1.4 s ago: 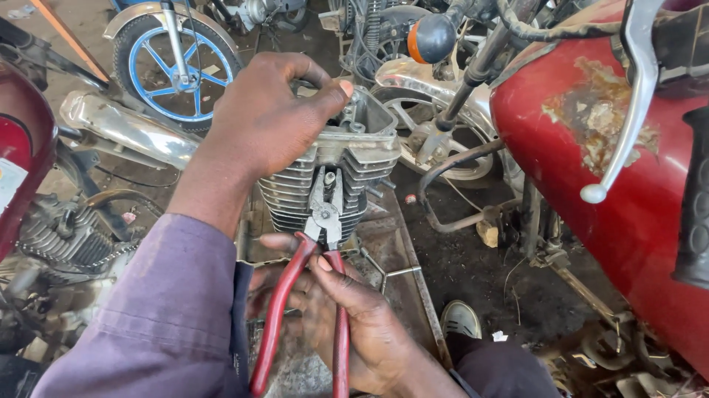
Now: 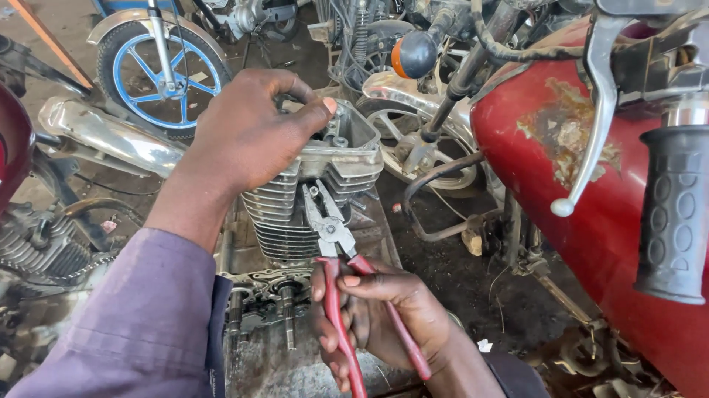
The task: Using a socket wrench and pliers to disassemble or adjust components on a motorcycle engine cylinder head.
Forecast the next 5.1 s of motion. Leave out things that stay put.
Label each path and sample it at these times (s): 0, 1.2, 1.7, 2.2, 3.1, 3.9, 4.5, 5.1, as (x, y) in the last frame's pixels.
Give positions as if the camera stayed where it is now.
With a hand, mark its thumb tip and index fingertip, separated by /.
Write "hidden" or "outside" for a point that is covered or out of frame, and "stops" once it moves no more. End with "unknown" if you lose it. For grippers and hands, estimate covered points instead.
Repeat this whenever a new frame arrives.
red-handled pliers: (341, 258) (341, 253) (325, 255) (307, 256) (332, 252) (303, 265) (338, 260) (335, 262)
right hand: (344, 283)/(321, 295) (345, 278)/(318, 290) (317, 277)/(292, 287) (297, 266)/(261, 276) (328, 277)/(304, 287) (285, 298)/(247, 284) (333, 281)/(315, 296) (331, 280)/(312, 299)

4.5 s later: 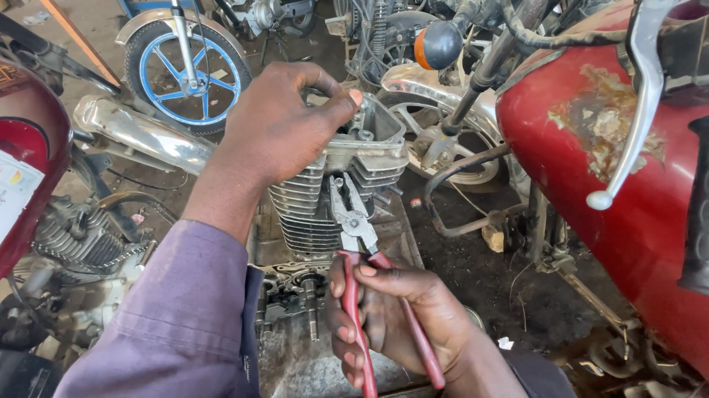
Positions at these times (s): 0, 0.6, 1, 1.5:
red-handled pliers: (363, 255) (360, 257) (330, 261) (341, 258)
right hand: (358, 276)/(340, 290) (356, 275)/(337, 294) (327, 267)/(289, 287) (339, 267)/(298, 280)

